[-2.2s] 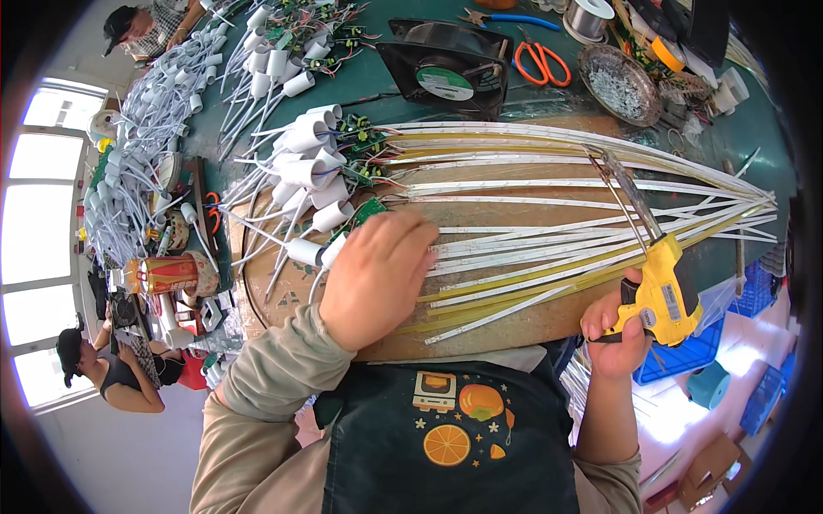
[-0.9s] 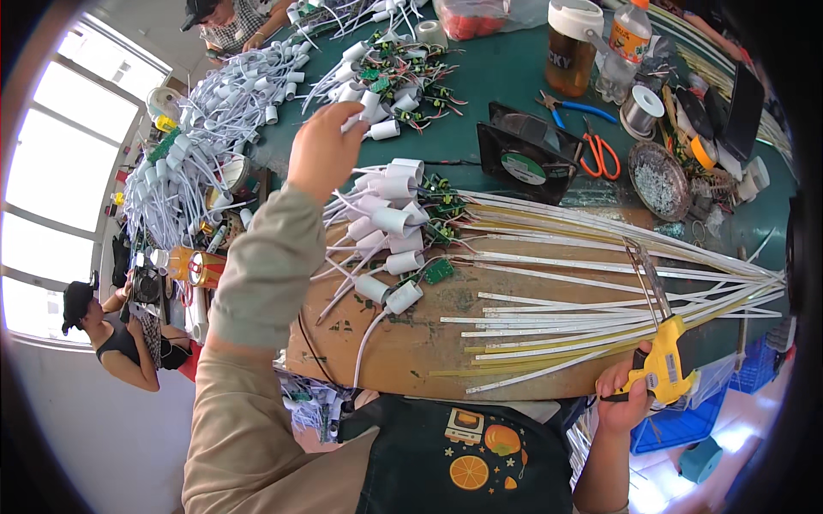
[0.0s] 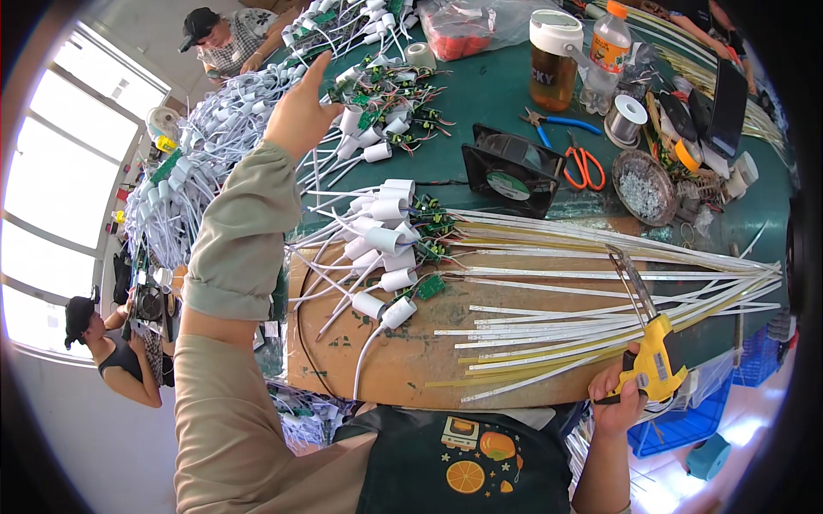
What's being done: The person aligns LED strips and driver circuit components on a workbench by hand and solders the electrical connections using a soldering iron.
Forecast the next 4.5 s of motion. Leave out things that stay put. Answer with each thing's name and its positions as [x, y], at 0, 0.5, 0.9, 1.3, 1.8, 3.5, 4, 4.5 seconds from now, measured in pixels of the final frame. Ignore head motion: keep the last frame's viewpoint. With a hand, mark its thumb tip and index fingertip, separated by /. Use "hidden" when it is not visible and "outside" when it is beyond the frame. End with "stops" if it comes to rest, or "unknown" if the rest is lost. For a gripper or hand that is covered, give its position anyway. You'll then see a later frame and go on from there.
yellow soldering gun: [656, 347] [654, 347] [658, 347] [660, 347] [660, 351] [559, 383] stops
white end cap with green driver board: [332, 98] [307, 81] [419, 325] hidden hidden hidden hidden hidden
left hand: [339, 107]/[328, 59] [317, 100]/[311, 78] [428, 340]/[438, 318] [447, 321]/[450, 311] [438, 316]/[450, 310] [451, 318]/[464, 308] unknown
right hand: [631, 381]/[632, 342] [631, 384]/[630, 343] [634, 384]/[632, 342] [635, 384]/[634, 341] [635, 387]/[634, 344] [536, 429]/[539, 397] [542, 421]/[546, 430] [537, 423]/[541, 431]

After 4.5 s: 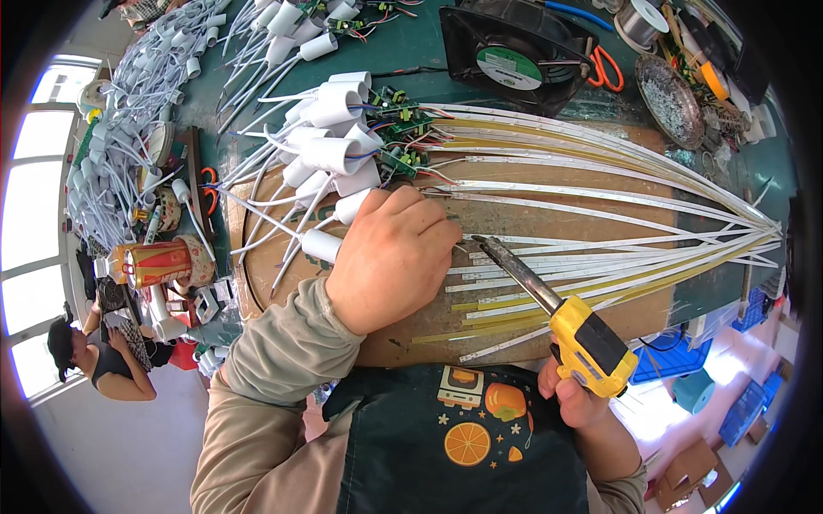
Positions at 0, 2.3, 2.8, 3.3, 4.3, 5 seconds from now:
right hand: [553, 381]/[555, 386] [545, 384]/[546, 341] [556, 385]/[552, 333] unknown

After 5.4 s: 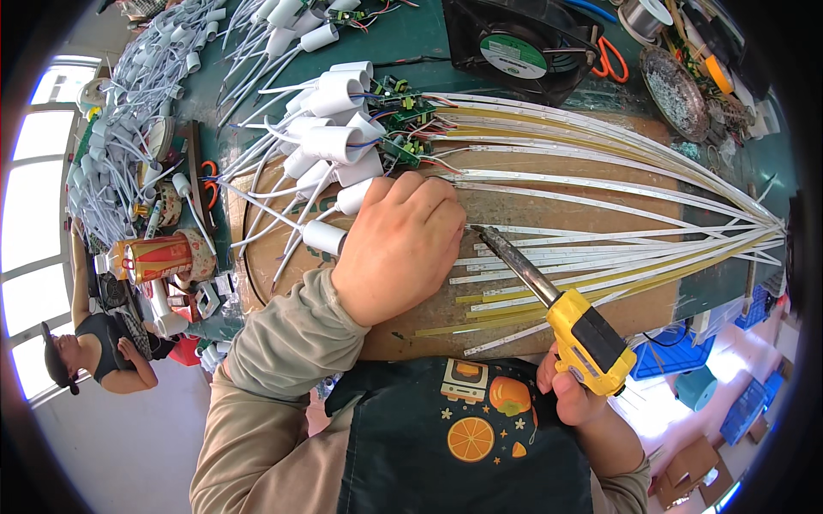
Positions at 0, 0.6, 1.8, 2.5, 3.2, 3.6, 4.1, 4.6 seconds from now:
yellow soldering gun: [579, 326] [647, 314] [680, 293] stops
white end cap with green driver board: hidden hidden [385, 268] [346, 177] [327, 147] stops
white end cap with green driver board: [319, 37] [319, 37] [319, 37] [319, 37] [319, 37] [317, 40] [348, 255] hidden
long white LED strip: [602, 234] [602, 234] [602, 234] [614, 189] [607, 183] stops
right hand: [548, 384]/[550, 341] [616, 371]/[609, 301] [649, 340]/[643, 274] stops

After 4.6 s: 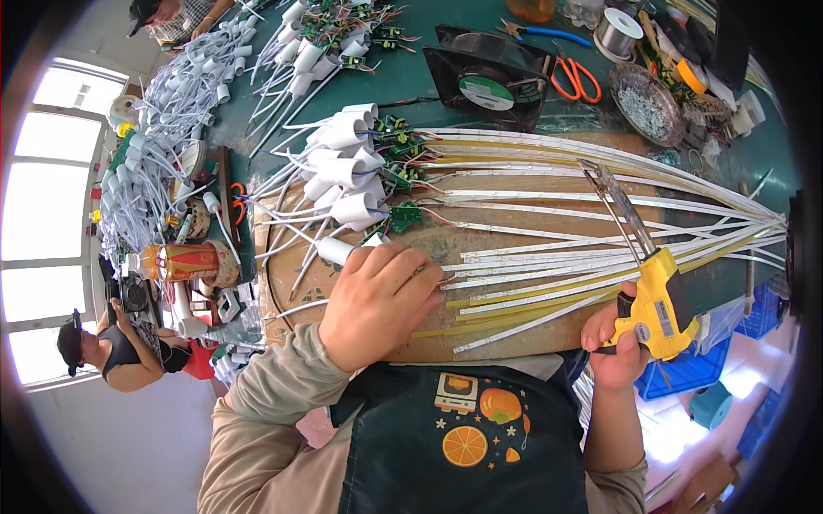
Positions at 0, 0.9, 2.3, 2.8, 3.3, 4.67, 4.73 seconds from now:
yellow soldering gun: [658, 289] [643, 306] [565, 340] [576, 340] stops
left hand: [432, 299]/[440, 273] [438, 266]/[451, 256] [446, 265]/[455, 254] [445, 265]/[455, 255] stops
right hand: [628, 335]/[626, 279] [611, 356]/[609, 294] [538, 388]/[543, 352] [552, 383]/[552, 391] [550, 395]/[553, 349] [551, 388]/[553, 360] [549, 392]/[553, 347]

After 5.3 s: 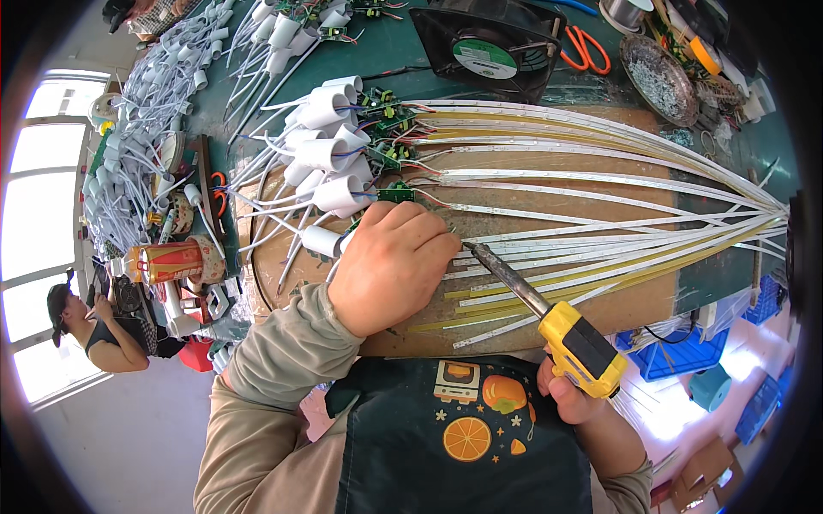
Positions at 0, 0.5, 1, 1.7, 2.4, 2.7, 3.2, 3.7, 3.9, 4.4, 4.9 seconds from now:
right hand: [539, 389]/[546, 343] [544, 385]/[548, 340] [551, 391]/[554, 337] [555, 377]/[561, 386] [556, 388]/[561, 335] [558, 380]/[559, 356] [556, 383]/[559, 333] [554, 384]/[557, 336] [555, 384]/[558, 336] [544, 387]/[550, 339] [546, 383]/[547, 340]

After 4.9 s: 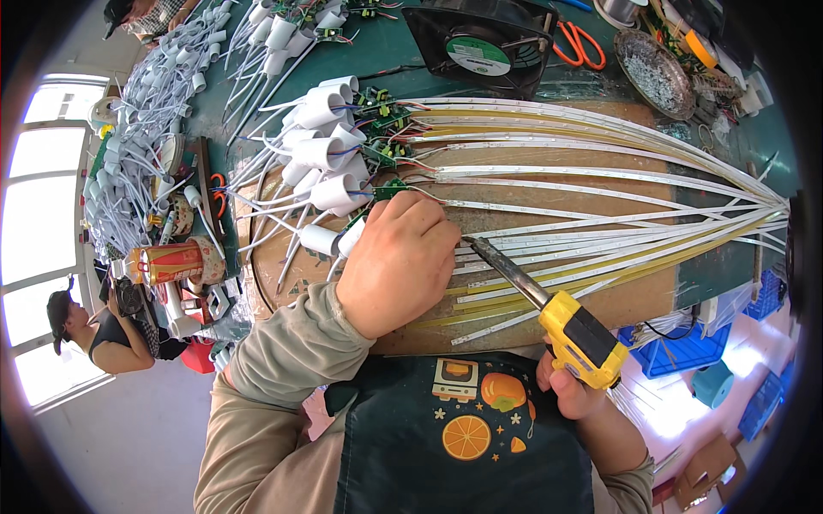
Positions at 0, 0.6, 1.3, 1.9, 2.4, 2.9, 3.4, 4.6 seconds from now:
yellow soldering gun: [572, 326] [688, 284] stops
white end cap with green driver board: hidden hidden hidden [379, 274] [324, 164] [337, 121] stops
white end cap with green driver board: hidden hidden hidden hidden hidden [287, 35] [287, 29] [337, 276]
long white LED strip: [597, 221] [597, 221] [597, 221] [597, 221] [599, 149] [591, 138] [598, 135] [598, 135]
left hand: [444, 248]/[452, 238] [446, 246]/[453, 239] [440, 252]/[449, 237] [385, 297]/[385, 258] [347, 188]/[351, 164] [355, 116]/[349, 97] [300, 31]/[283, 14] [440, 271]/[445, 254]
right hand: [545, 380]/[546, 337] [660, 330]/[654, 268] [663, 323]/[657, 260] stops

